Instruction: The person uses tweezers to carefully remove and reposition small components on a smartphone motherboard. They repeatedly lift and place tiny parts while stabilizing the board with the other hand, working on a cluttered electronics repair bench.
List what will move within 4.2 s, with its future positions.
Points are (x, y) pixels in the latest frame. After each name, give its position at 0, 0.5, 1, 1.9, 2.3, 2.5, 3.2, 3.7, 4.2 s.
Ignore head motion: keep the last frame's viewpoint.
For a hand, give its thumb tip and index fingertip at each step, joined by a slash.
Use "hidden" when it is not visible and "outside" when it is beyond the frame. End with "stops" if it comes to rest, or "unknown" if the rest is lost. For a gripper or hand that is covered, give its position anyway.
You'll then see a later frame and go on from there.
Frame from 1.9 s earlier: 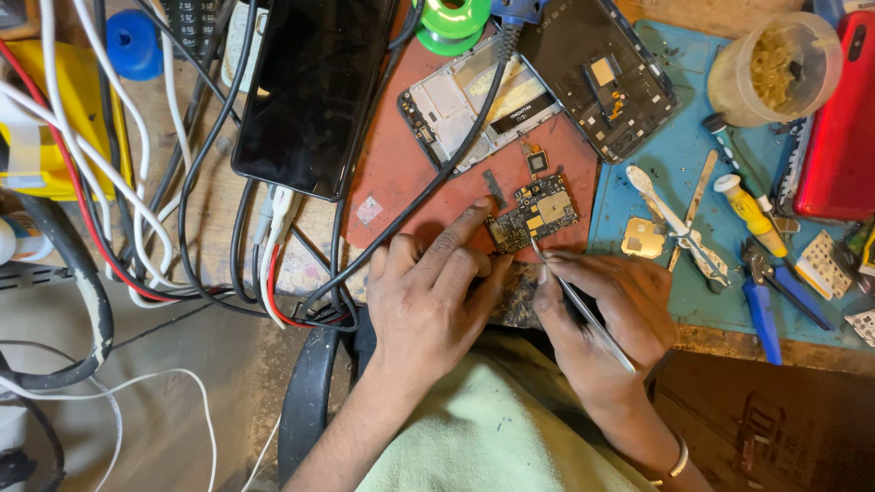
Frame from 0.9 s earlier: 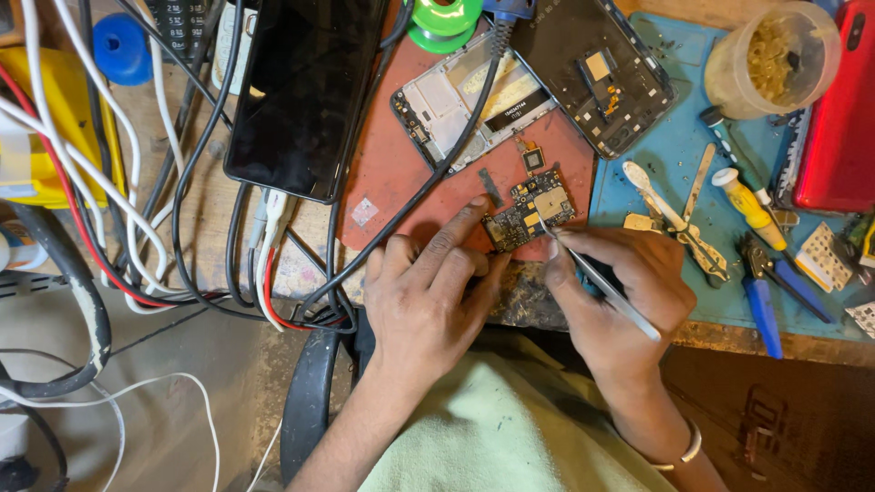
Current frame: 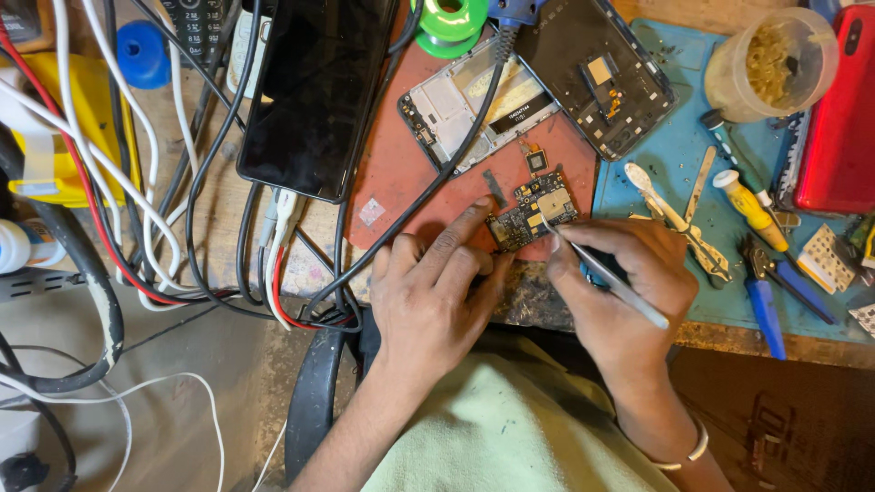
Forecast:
metal tweezers: (606, 276) (590, 279) (598, 277) (597, 278) (585, 288) (592, 284) (594, 286) (597, 281) (591, 274)
right hand: (553, 243)/(570, 226) (542, 252)/(558, 236) (553, 243)/(570, 234) (547, 252)/(561, 236) (548, 253)/(561, 240) (545, 253)/(561, 244) (552, 253)/(567, 245) (546, 254)/(561, 241) (549, 246)/(563, 234)

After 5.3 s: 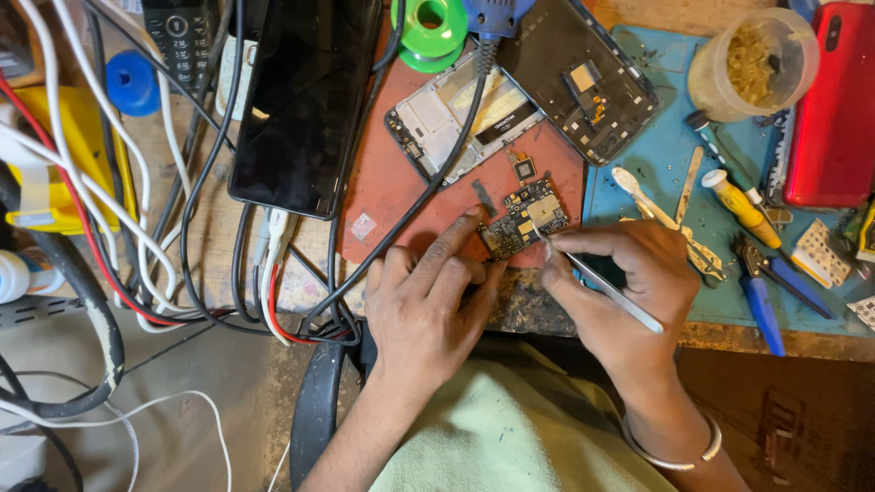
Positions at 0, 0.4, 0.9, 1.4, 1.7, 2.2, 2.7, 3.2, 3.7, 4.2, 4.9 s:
metal tweezers: (597, 280) (592, 283) (582, 290) (577, 296) (581, 285) (579, 290) (581, 285) (580, 282) (583, 282) (586, 287) (593, 277)
left hand: (492, 272)/(470, 284) (491, 271)/(470, 285) (491, 269)/(470, 284) (489, 271)/(469, 283) (490, 270)/(472, 282) (490, 270)/(469, 283) (492, 268)/(471, 283) (491, 268)/(471, 283) (492, 268)/(472, 282) (491, 267)/(472, 279) (493, 268)/(491, 243)
right hand: (547, 257)/(558, 241) (539, 268)/(558, 241) (542, 260)/(558, 252) (532, 268)/(548, 257) (540, 263)/(556, 252) (531, 273)/(548, 255) (541, 258)/(558, 247) (532, 262)/(547, 245) (540, 260)/(555, 244) (536, 267)/(567, 244) (554, 258)/(574, 246)

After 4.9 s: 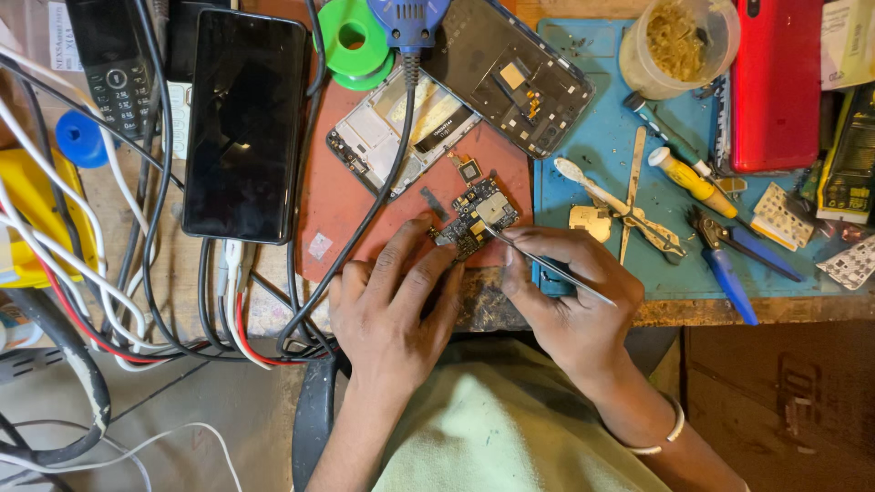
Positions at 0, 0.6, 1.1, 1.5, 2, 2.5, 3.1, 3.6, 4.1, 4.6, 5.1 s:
left hand: (454, 269)/(446, 245) (465, 264)/(443, 222) (464, 250)/(444, 220) (464, 250)/(444, 220) (467, 251)/(444, 221) (467, 250)/(444, 220) (464, 250)/(444, 220) (466, 252)/(446, 220) (466, 252)/(443, 220) (467, 256)/(444, 219) (462, 266)/(425, 227)
right hand: (511, 253)/(526, 239) (497, 253)/(512, 239) (507, 253)/(523, 239) (505, 251)/(522, 237) (500, 258)/(514, 248) (502, 264)/(516, 248) (505, 259)/(521, 245) (499, 262)/(511, 246) (507, 256)/(520, 243) (492, 265)/(505, 247) (497, 264)/(515, 248)

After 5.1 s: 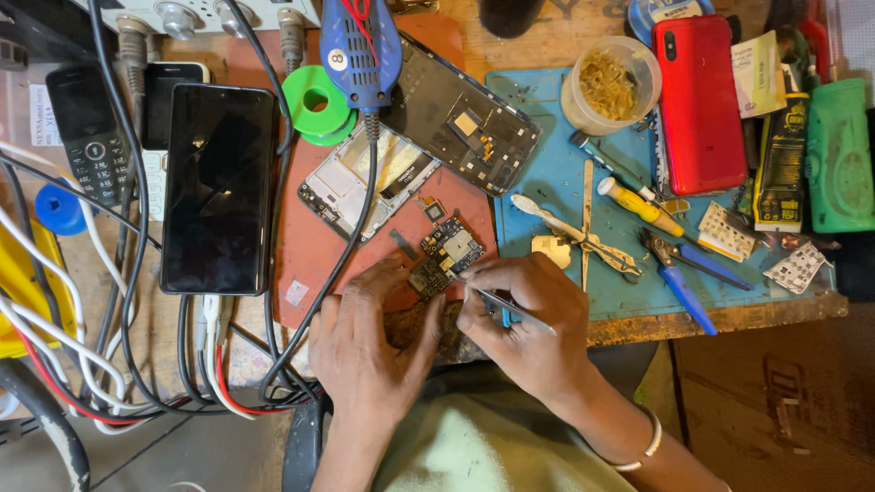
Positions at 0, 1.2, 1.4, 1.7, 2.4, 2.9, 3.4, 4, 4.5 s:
metal tweezers: (506, 305) (519, 398) (519, 398) (525, 397) (544, 388) (526, 336) (511, 332) (481, 336) (483, 333)
left hand: (436, 299)/(396, 266) (431, 294)/(404, 278) (429, 294)/(402, 281) (432, 293)/(393, 275) (381, 323)/(342, 297) (421, 299)/(382, 253) (417, 298)/(391, 244) stops
right hand: (469, 295)/(483, 279) (463, 370)/(467, 369) (464, 368)/(466, 368) (458, 374)/(468, 367) (475, 364)/(482, 358) (463, 333)/(496, 298) (474, 310)/(490, 292) (459, 313)/(465, 296) (459, 316)/(465, 297)

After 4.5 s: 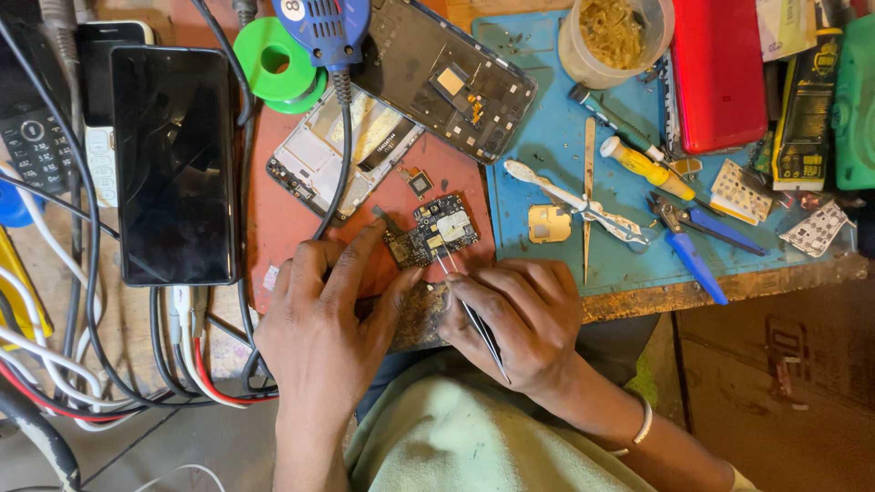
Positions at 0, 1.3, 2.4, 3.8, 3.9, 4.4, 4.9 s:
metal tweezers: (476, 318) (665, 182) stops
white toothbrush: (576, 202) (576, 202) (585, 181) stops
small silver metal piece: hidden hidden (549, 170) (454, 304) (462, 301) (453, 301) (453, 239)
left hand: (413, 275)/(374, 222) (413, 274)/(372, 222) (416, 274)/(372, 222) (446, 311)/(430, 303) (448, 315)/(435, 301) (446, 311)/(431, 295) (430, 279)/(360, 237)
right hand: (453, 295)/(457, 276) (612, 225)/(623, 205) (558, 180)/(568, 166) (475, 319)/(478, 292) (474, 320)/(476, 292) (469, 309)/(473, 291) (467, 256)/(471, 237)

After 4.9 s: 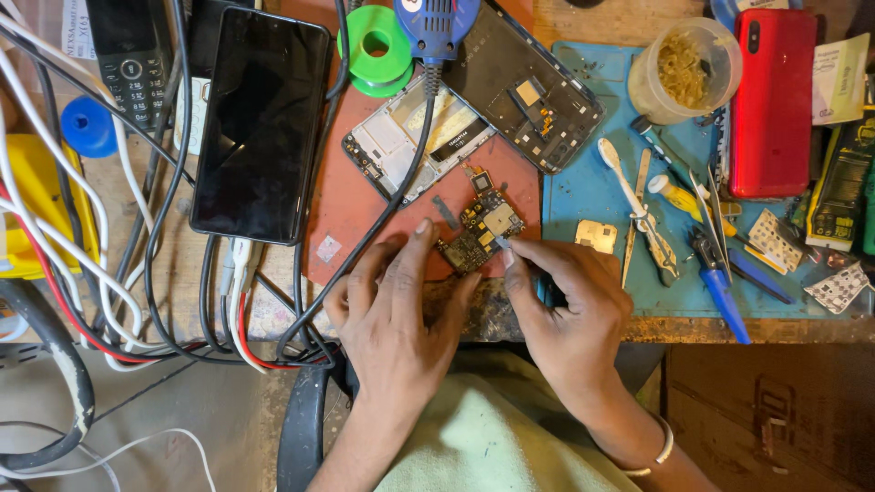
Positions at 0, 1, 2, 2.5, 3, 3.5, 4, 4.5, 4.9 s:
left hand: (471, 277)/(419, 224) (477, 277)/(444, 265) stops

